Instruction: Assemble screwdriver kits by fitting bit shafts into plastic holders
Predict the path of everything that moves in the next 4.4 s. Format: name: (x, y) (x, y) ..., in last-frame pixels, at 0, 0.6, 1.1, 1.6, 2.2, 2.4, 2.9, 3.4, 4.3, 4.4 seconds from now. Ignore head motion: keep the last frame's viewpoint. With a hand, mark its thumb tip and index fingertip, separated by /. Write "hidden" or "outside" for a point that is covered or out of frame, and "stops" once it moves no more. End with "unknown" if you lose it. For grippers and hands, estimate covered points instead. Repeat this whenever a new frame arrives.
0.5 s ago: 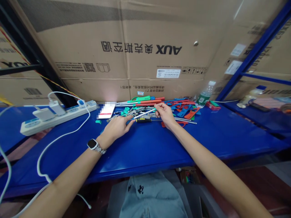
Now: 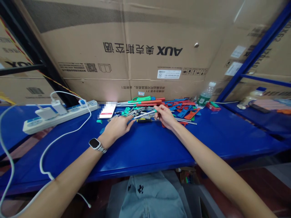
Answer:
blue long-neck lighter with metal shaft: (134, 119) (134, 119) (137, 120) (138, 120) (130, 116) (133, 116) (134, 118) (135, 129) stops
left hand: (134, 120)/(132, 120) (137, 119)/(135, 117) (137, 122)/(135, 123) (139, 122)/(140, 123) (124, 100)/(133, 111) (127, 102)/(135, 111) (131, 110)/(123, 127) (141, 130)/(138, 124) (136, 131)/(136, 127) (136, 131)/(135, 126)
right hand: (154, 105)/(159, 110) (145, 109)/(148, 116) (136, 119)/(140, 119) (136, 115)/(142, 119) (131, 124)/(135, 126) (132, 125)/(138, 127) (144, 124)/(143, 123) (141, 132)/(140, 127) (147, 122)/(144, 121) (147, 122)/(146, 121)

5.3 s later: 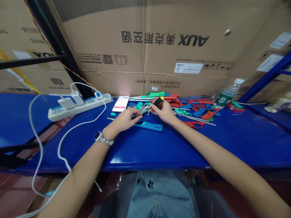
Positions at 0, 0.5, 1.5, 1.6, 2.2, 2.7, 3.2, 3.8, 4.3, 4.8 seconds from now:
blue long-neck lighter with metal shaft: (143, 125) (145, 125) (148, 127) (148, 125) (154, 123) (151, 122) stops
black and yellow screwdriver: (156, 103) (169, 101) (170, 100) (174, 98) (177, 97) (172, 101) stops
left hand: (142, 116)/(141, 118) (149, 119)/(148, 114) (153, 121)/(150, 116) (156, 126)/(152, 116) (161, 126)/(157, 122) (159, 126)/(156, 121) (159, 126)/(156, 121) (157, 120)/(157, 121) (157, 126)/(157, 122) (156, 127)/(157, 122)
right hand: (149, 103)/(151, 103) (161, 98)/(161, 102) (162, 99)/(162, 103) (165, 97)/(166, 101) (169, 96)/(169, 100) (163, 100)/(165, 104) (160, 103)/(163, 104) (162, 101)/(165, 104) (162, 101)/(165, 104) (161, 104)/(164, 105)

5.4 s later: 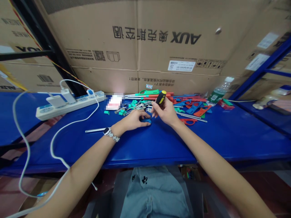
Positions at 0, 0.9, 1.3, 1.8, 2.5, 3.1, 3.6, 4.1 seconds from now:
blue long-neck lighter with metal shaft: (144, 121) (143, 120) (135, 121) stops
black and yellow screwdriver: (160, 100) (152, 98) (154, 96) (153, 97) stops
left hand: (150, 124)/(151, 120) (151, 123)/(150, 120) (152, 96)/(147, 92) (157, 93)/(158, 93) (161, 92)/(159, 92) (159, 91)/(156, 88) (160, 94)/(160, 92) (159, 91)/(162, 91)
right hand: (150, 102)/(155, 103) (143, 103)/(147, 102) (144, 101)/(151, 103) (147, 105)/(147, 106) (146, 105)/(152, 108) (145, 103)/(153, 107) (147, 105)/(149, 107) (146, 103)/(148, 106)

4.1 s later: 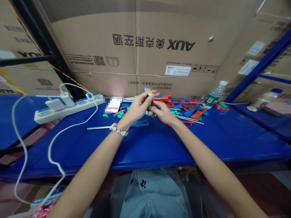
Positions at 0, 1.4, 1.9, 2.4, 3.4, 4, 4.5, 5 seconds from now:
black and yellow screwdriver: (150, 102) (152, 102) (153, 101) (152, 101) (149, 101) (153, 118) (152, 127) (152, 127)
left hand: (157, 95)/(159, 95) (157, 96)/(157, 96) (155, 96)/(157, 97) (162, 98)/(152, 95) (144, 126)/(143, 122) (140, 128)/(139, 124) (138, 129)/(138, 125) (136, 130)/(139, 124)
right hand: (144, 107)/(147, 109) (145, 110)/(146, 111) (145, 108)/(147, 109) (144, 108)/(148, 109) (141, 109)/(147, 110) (150, 121)/(160, 122) (146, 104)/(146, 101) (148, 103)/(146, 96)

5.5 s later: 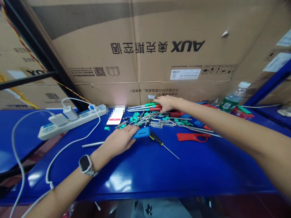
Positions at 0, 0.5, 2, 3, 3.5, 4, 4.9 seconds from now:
blue long-neck lighter with metal shaft: (137, 134) (142, 116) (154, 110) (155, 117) (154, 118) (154, 118) (149, 113)
bunch of green and red long-neck lighters: (151, 107) (151, 102) (159, 98) (153, 104) (153, 105) (156, 106) (158, 105)
left hand: (134, 137)/(139, 132) (143, 119)/(141, 117) (159, 114)/(156, 111) (156, 121)/(158, 114) (155, 123)/(157, 117) (155, 123)/(156, 117) (150, 117)/(151, 114)
right hand: (161, 112)/(154, 105) (161, 106)/(150, 97) (166, 104)/(160, 97) (160, 108)/(153, 100) (153, 109)/(151, 100) (166, 114)/(162, 109) (161, 115)/(160, 115)

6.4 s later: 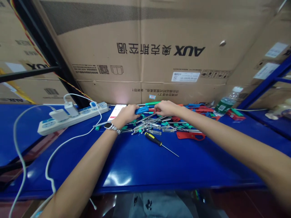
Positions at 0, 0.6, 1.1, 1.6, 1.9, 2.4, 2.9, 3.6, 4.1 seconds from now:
blue long-neck lighter with metal shaft: (139, 111) (146, 118) (161, 126) (157, 139) (155, 135) (153, 110) (152, 106) stops
left hand: (139, 116)/(138, 114) (147, 121)/(147, 118) (159, 130)/(163, 120) (160, 145)/(162, 136) (156, 140)/(158, 131) (147, 113)/(150, 109) (141, 108)/(143, 109) (170, 113)/(170, 114) (186, 136)/(186, 132)
right hand: (158, 113)/(155, 113) (162, 125)/(161, 127) (164, 120)/(164, 120) (166, 133)/(168, 139) (168, 130)/(168, 135) (167, 115)/(165, 109) (164, 107)/(162, 104) (191, 115)/(182, 113) (192, 137)/(191, 133)

